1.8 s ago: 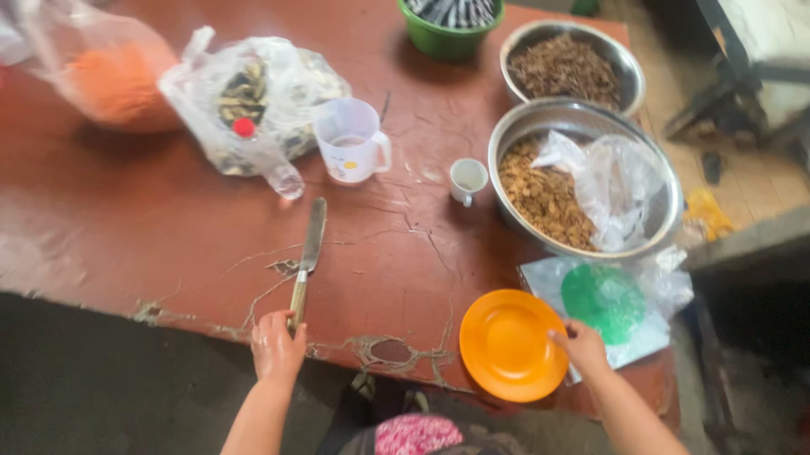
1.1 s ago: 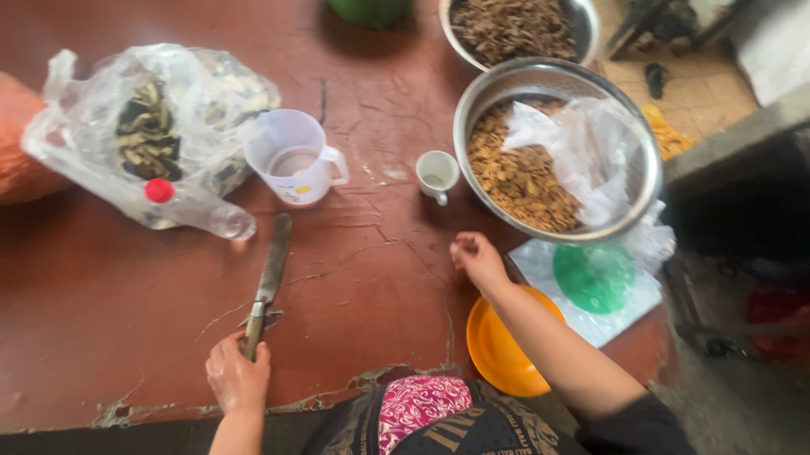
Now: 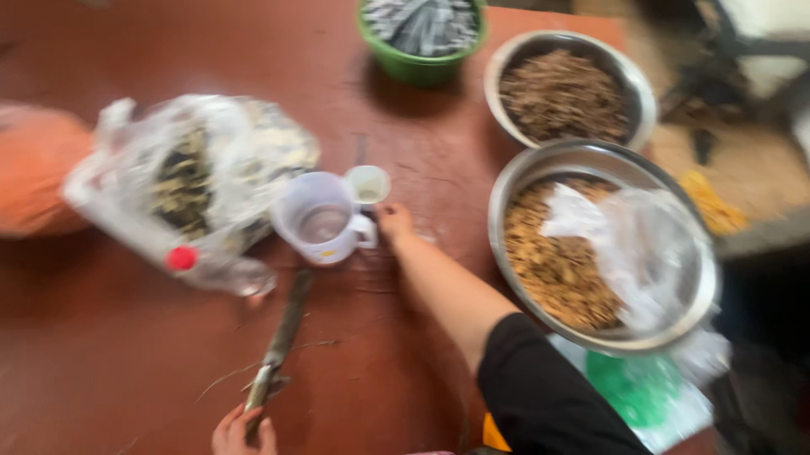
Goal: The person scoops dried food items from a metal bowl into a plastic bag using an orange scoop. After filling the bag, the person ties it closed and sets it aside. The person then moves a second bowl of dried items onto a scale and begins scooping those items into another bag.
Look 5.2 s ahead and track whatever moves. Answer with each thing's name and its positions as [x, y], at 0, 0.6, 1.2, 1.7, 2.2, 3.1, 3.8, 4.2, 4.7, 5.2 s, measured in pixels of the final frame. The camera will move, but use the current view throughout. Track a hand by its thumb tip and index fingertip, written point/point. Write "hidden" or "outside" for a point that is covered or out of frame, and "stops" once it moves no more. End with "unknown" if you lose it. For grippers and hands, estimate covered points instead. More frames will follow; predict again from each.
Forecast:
clear plastic bag: [623, 246] [638, 230] [579, 334] [527, 325] [523, 340] [510, 447] [414, 393] [357, 432] stops
left hand: [265, 413]/[256, 404] [311, 388]/[306, 378] [514, 443]/[494, 384] [492, 439]/[469, 392] [474, 421]/[470, 406] [401, 407]/[414, 399] [373, 370]/[355, 344] [359, 390]/[347, 373] outside outside
right hand: [369, 199]/[373, 205] [668, 247]/[714, 243] [510, 396]/[506, 374] [545, 438]/[537, 403] [562, 452]/[580, 408] [615, 417]/[591, 403] outside outside outside [331, 371]/[343, 352]

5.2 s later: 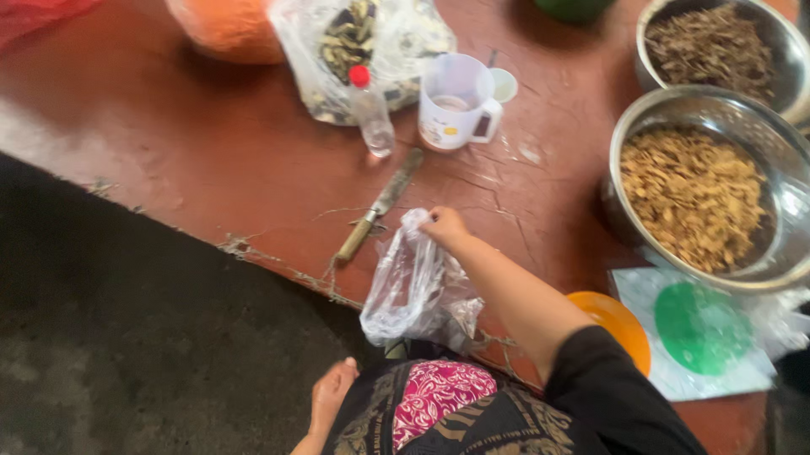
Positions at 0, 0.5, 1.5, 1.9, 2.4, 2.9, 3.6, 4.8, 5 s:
orange plastic plate: [613, 329] [613, 329] [613, 329] [613, 329] [613, 329] [613, 329] [591, 337] [647, 376] [707, 385]
clear plastic bag: [415, 288] [439, 237] [508, 237] [603, 247] [675, 259] [673, 281] [636, 210] [710, 229] [752, 236]
left hand: [352, 361]/[355, 373] [389, 235]/[377, 226] [445, 203]/[460, 190] [473, 229]/[524, 232] [570, 250]/[580, 186] [552, 286]/[558, 206] [523, 207]/[504, 161] [631, 244]/[611, 227] [616, 281]/[607, 253]
right hand: [414, 226]/[425, 218] [495, 202]/[491, 188] [560, 274]/[558, 257] [685, 287]/[659, 263] [699, 298]/[667, 278] [659, 321]/[654, 308] [632, 374]/[648, 366] [695, 393]/[692, 390] [774, 405]/[758, 390]

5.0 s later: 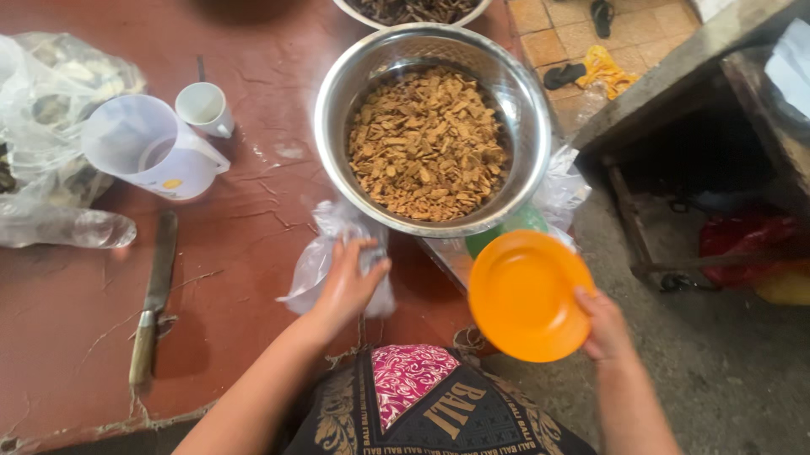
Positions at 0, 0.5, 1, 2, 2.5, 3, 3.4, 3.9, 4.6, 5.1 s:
orange plastic plate: [530, 296] [527, 63] [414, 145] [462, 124] [476, 133] [452, 142] [427, 141] [431, 139] [444, 149] [458, 165]
clear plastic bag: [335, 259] [265, 258] [215, 263] [215, 263] [215, 263] [215, 263] [215, 263] [215, 263] [117, 310] [176, 163]
large perforated steel bowl: [432, 130] [432, 130] [428, 137] [426, 135] [418, 157] [416, 158] [416, 158] [418, 161] [419, 168] [419, 168]
left hand: [387, 268]/[371, 242] [328, 247]/[289, 216] [359, 229]/[335, 202] [369, 217]/[340, 203] [356, 248]/[328, 229] [358, 250]/[329, 231] [359, 250]/[328, 230] [360, 256]/[325, 231] [213, 311]/[210, 261] [228, 179]/[220, 103]
right hand: [577, 289]/[566, 279] [559, 86]/[566, 53] [439, 175]/[407, 152] [491, 135]/[479, 108] [509, 122]/[508, 105] [473, 134]/[468, 121] [448, 147]/[443, 138] [446, 151]/[440, 147] [468, 154]/[463, 152] [498, 157]/[488, 152]

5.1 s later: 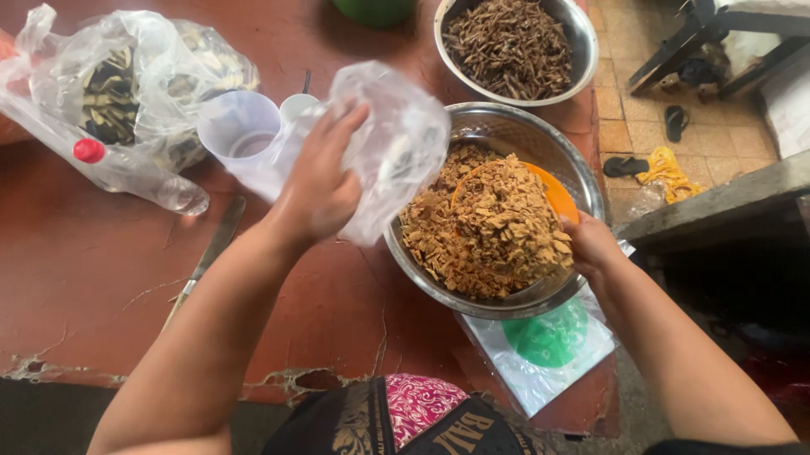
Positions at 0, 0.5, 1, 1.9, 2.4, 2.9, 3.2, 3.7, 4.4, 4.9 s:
orange plastic plate: [516, 212] [517, 223] [558, 189] [643, 134] [524, 218] [512, 230] stops
clear plastic bag: [373, 149] [448, 137] [482, 156] [516, 178] [470, 183] [406, 229] [281, 296] [316, 290] [337, 291] [354, 292]
left hand: [342, 173]/[361, 109] [462, 167]/[513, 126] [500, 210]/[548, 153] [544, 119]/[540, 39] [481, 118]/[487, 21] [324, 228]/[321, 95] [213, 316]/[197, 213] [311, 352]/[285, 298] [319, 273]/[308, 267] [317, 276]/[313, 240]
right hand: [558, 214]/[548, 208] [557, 226]/[543, 217] [562, 196]/[561, 178] [671, 179]/[682, 148] [554, 226]/[578, 199] [486, 201]/[472, 197] [390, 220]/[377, 216] [354, 195]/[357, 195] [343, 355]/[344, 298] [433, 348]/[408, 323]

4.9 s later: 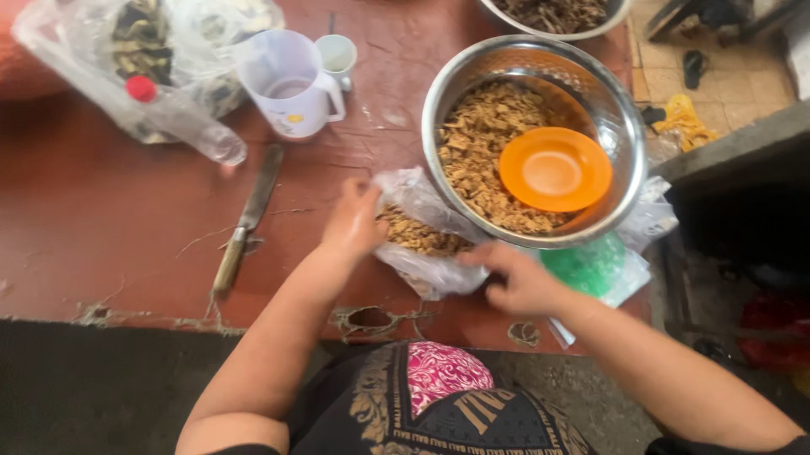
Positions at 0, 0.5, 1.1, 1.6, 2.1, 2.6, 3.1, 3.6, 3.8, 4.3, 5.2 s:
orange plastic plate: [554, 169] [543, 167] [539, 181] [581, 99] [501, 139] [577, 91] [530, 133] [550, 125] [529, 140] [520, 153] [521, 163]
clear plastic bag: [424, 236] [416, 229] [420, 220] [425, 209] stops
left hand: [382, 224]/[379, 188] [394, 159]/[388, 152] [402, 135]/[396, 131] [458, 199]/[429, 163] [459, 201]/[429, 161] [459, 202]/[430, 162] [460, 203]/[429, 161] [466, 212]/[429, 163] [466, 211]/[427, 161] [468, 215]/[430, 163] [469, 218]/[430, 168]
right hand: [501, 288]/[475, 264] [572, 179]/[600, 143] [564, 168]/[579, 134] [617, 96]/[606, 63] [511, 156]/[480, 143] [614, 89]/[599, 59] [553, 142]/[547, 117] [579, 110]/[581, 92] [559, 131]/[557, 120] [546, 135]/[538, 136] [535, 155]/[533, 161]

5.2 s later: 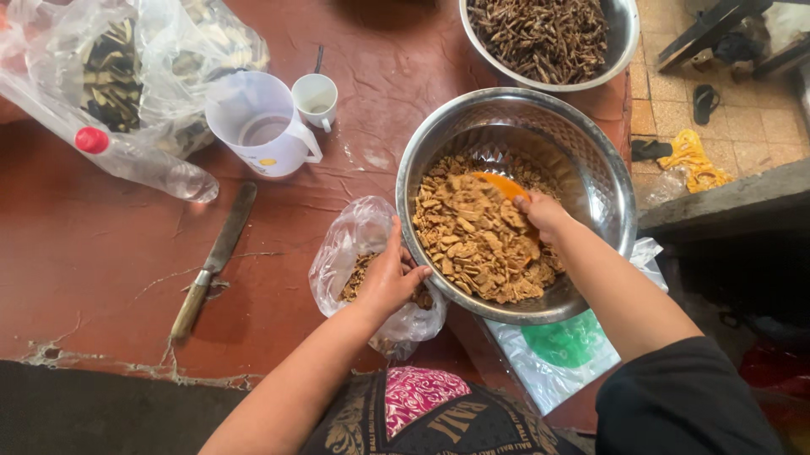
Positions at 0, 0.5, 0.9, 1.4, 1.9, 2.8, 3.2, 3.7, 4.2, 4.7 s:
orange plastic plate: [502, 200] [509, 198] [510, 193] [499, 201] [441, 218] [427, 244] [415, 260] [394, 264] [368, 254] [422, 241]
clear plastic bag: [370, 274] [370, 274] [374, 278] [359, 293] [364, 293] [367, 312] [360, 319] [356, 314] [357, 295] [355, 290]
left hand: [427, 271]/[391, 214] [377, 289]/[368, 262] [349, 306]/[331, 260] [349, 305]/[335, 261] [335, 283]/[339, 240] [360, 259]/[339, 196] [356, 268]/[338, 195] [356, 274]/[341, 200] [334, 265]/[317, 197] [326, 264]/[318, 204]
right hand: [516, 195]/[513, 200] [550, 183]/[540, 184] [556, 188]/[547, 188] [549, 201]/[537, 196] [492, 225]/[483, 216] [471, 255]/[467, 242] [457, 263]/[452, 252] [412, 259]/[419, 252] [400, 288]/[381, 241] [463, 265]/[475, 214]

